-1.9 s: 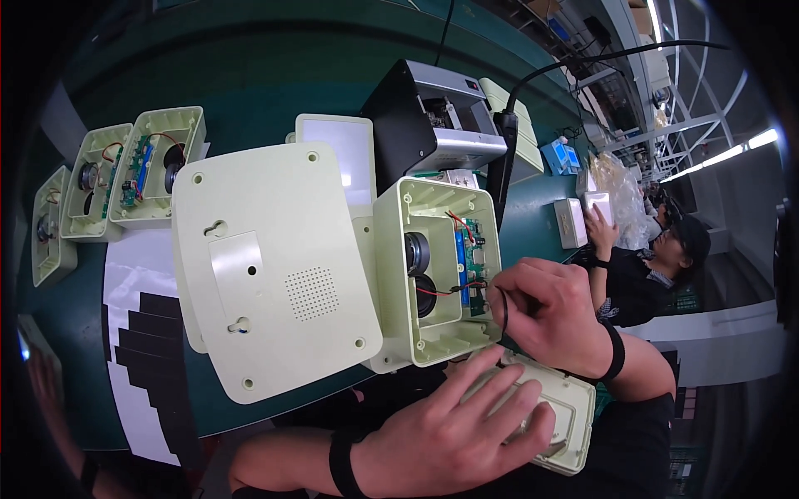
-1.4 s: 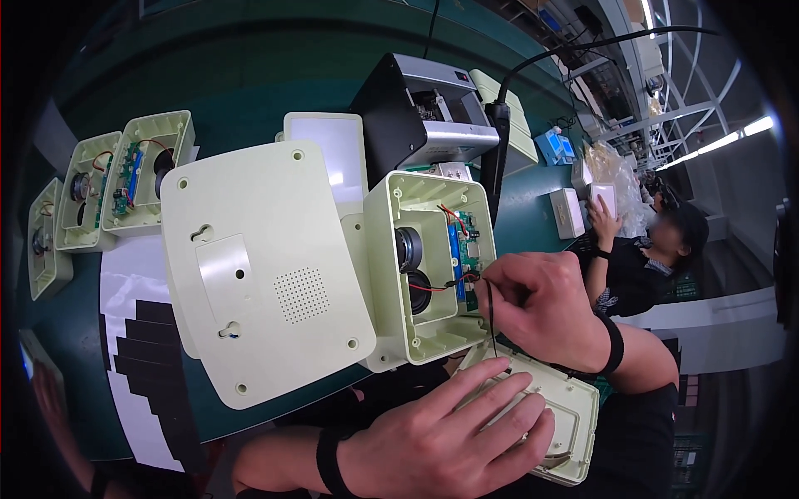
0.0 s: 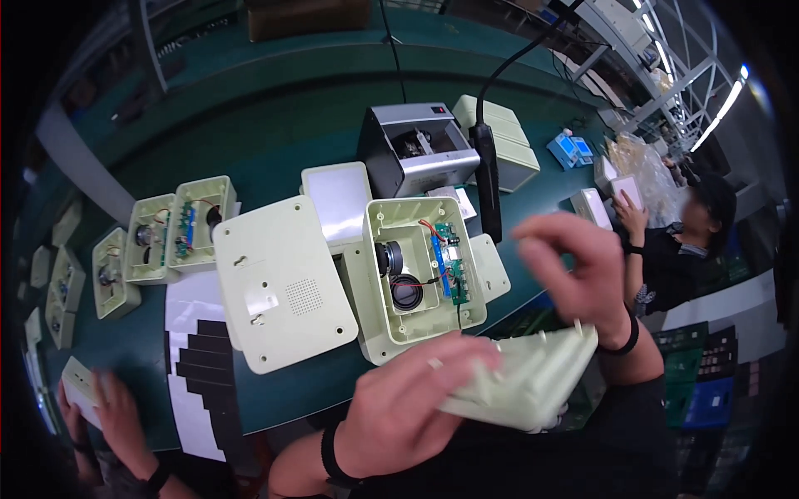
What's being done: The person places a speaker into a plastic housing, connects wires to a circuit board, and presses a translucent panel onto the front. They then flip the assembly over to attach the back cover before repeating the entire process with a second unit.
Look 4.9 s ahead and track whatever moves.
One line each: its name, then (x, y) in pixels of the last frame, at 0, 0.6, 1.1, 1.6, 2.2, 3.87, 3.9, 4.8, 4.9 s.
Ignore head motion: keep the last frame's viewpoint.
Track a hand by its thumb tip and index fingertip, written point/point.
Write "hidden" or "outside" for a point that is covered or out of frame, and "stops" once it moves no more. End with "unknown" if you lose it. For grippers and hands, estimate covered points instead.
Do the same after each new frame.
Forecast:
pale green speaker housing: (422, 268) (422, 268) (422, 268) (396, 273) (407, 281) (417, 275) (419, 276) (484, 274) (478, 276)
translucent front panel with green frame: (518, 378) (464, 229) (483, 219) (446, 252) (444, 248) (424, 260) (422, 262) hidden hidden
left hand: (468, 394)/(493, 350) (431, 232)/(419, 198) (452, 298)/(420, 257) (452, 344)/(442, 326) (467, 339)/(454, 313) (436, 368)/(375, 323) (439, 364)/(379, 319) (402, 354)/(395, 317) (405, 353)/(399, 315)
right hand: (517, 269)/(514, 250) (488, 305)/(472, 150) (509, 314)/(474, 144) (485, 321)/(431, 202) (485, 319)/(428, 204) (449, 271)/(448, 210) (452, 263)/(449, 222) (470, 328)/(479, 300) (473, 328)/(487, 292)

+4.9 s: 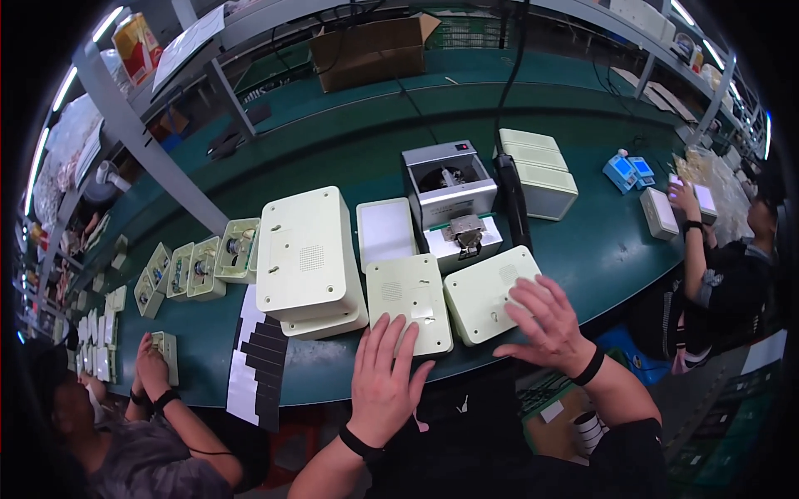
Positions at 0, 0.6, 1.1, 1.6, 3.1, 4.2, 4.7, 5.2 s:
closed pale green speaker unit: (303, 252) (303, 252) (303, 252) (313, 261) (254, 306) stops
pale green speaker housing: (238, 251) (238, 251) (238, 251) (238, 251) (238, 251) (322, 213) (404, 300) (404, 300)
left hand: (425, 365)/(415, 327) (438, 369)/(421, 329) (343, 340)/(261, 291) (350, 343)/(279, 282) (282, 369)/(241, 338) (312, 426)/(290, 412) (282, 432)/(274, 433) (276, 427)/(272, 417)
right hand: (494, 351)/(500, 314) (490, 332)/(484, 285) (346, 218)/(354, 170) (296, 216)/(317, 224) (327, 215)/(340, 204) (354, 157)/(357, 163) (441, 225)/(435, 207) (266, 423)/(259, 414)

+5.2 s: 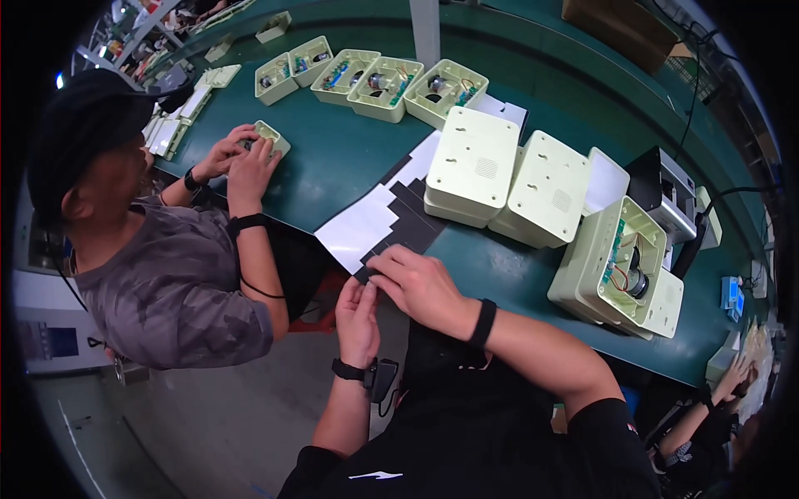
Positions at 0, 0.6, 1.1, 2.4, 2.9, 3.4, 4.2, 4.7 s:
black tape strip: (371, 269) (375, 265) (617, 365) (627, 244) (626, 243) (619, 244) (625, 241) (617, 242)
left hand: (367, 286)/(368, 273) (367, 282)/(365, 271) (412, 302)/(400, 280) (609, 241)/(615, 236) (611, 248)/(610, 240) (613, 246)/(614, 235) (619, 245)/(616, 241) (610, 235)/(610, 227)
right hand: (378, 283)/(376, 269) (377, 288)/(373, 280) (595, 345)/(609, 346) (638, 252)/(646, 240) (638, 255)/(647, 241) (626, 259)/(630, 250) (633, 248)/(640, 244) (624, 258)/(628, 249)

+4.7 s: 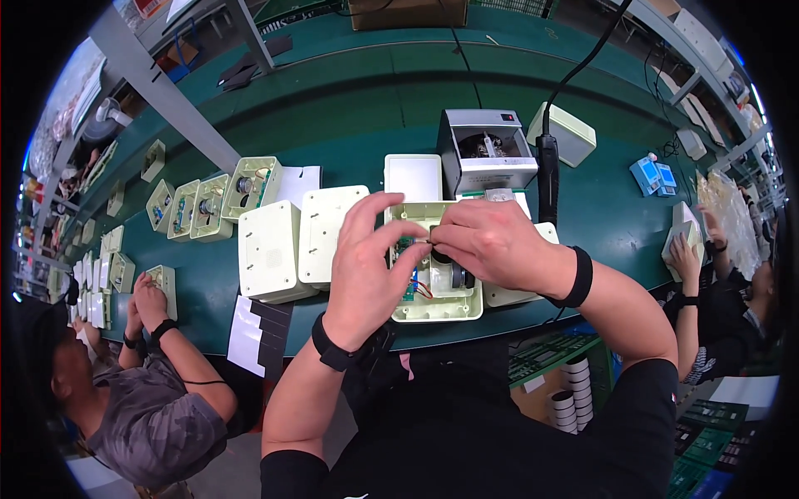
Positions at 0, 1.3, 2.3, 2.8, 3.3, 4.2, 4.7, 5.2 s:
translucent front panel with green frame: (413, 180) (413, 180) (398, 109) (402, 312) (469, 389) (474, 357) (453, 318) (455, 312)
left hand: (412, 240)/(409, 233) (410, 289)/(400, 254) (438, 339)/(421, 291) (411, 312)/(389, 276) (438, 367)/(446, 342) (455, 384)/(446, 348) (445, 359)/(438, 307) (442, 346)/(440, 303)
right hand: (445, 249)/(441, 240) (406, 169)/(406, 146) (437, 107)/(444, 94) (470, 276)/(468, 221) (460, 354)/(445, 342) (452, 254)/(459, 250) (439, 244)/(443, 238) (454, 242)/(451, 235)

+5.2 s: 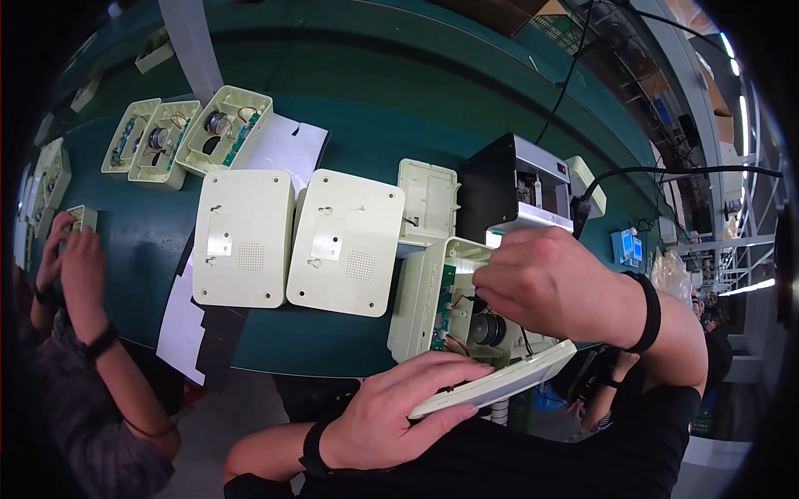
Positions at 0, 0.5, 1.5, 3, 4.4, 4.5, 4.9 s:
translucent front panel with green frame: (492, 380) (487, 386) (486, 367) (451, 283) (446, 296) stops
left hand: (472, 412)/(480, 370) (469, 423)/(475, 376) (470, 405)/(476, 359) (462, 406)/(436, 145) (421, 387)/(473, 226) stops
right hand: (492, 295)/(493, 288) (470, 283)/(487, 292) (459, 280)/(475, 284) (465, 250)/(446, 242) (488, 314)/(486, 289) stops

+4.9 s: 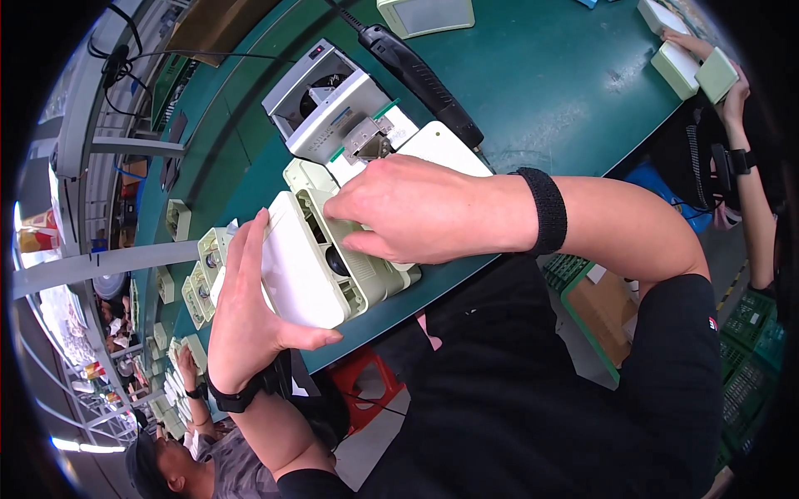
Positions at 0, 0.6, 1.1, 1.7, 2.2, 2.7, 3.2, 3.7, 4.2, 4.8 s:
pale green speaker housing: (352, 256) (352, 256) (352, 256) (352, 256) (341, 252) (316, 263) (405, 357) (246, 301) (234, 301) (234, 301)
translucent front panel with green frame: (300, 263) (301, 261) (300, 260) (300, 261) (313, 256) (323, 281) (419, 392) hidden hidden hidden
left hand: (338, 342)/(263, 212) (342, 339)/(263, 210) (339, 339)/(264, 210) (338, 341)/(266, 211) (351, 313)/(254, 213) (369, 326)/(270, 296) (430, 390)/(392, 340) (265, 323)/(243, 308) (297, 324)/(256, 298) (283, 330)/(247, 316)
right hand: (356, 241)/(350, 220) (357, 244)/(356, 222) (356, 245)/(359, 225) (357, 249)/(362, 227) (338, 246)/(355, 218) (358, 302)/(348, 219) (430, 393)/(394, 326) (354, 289)/(290, 226) (222, 212)/(223, 193) (240, 235)/(240, 235)

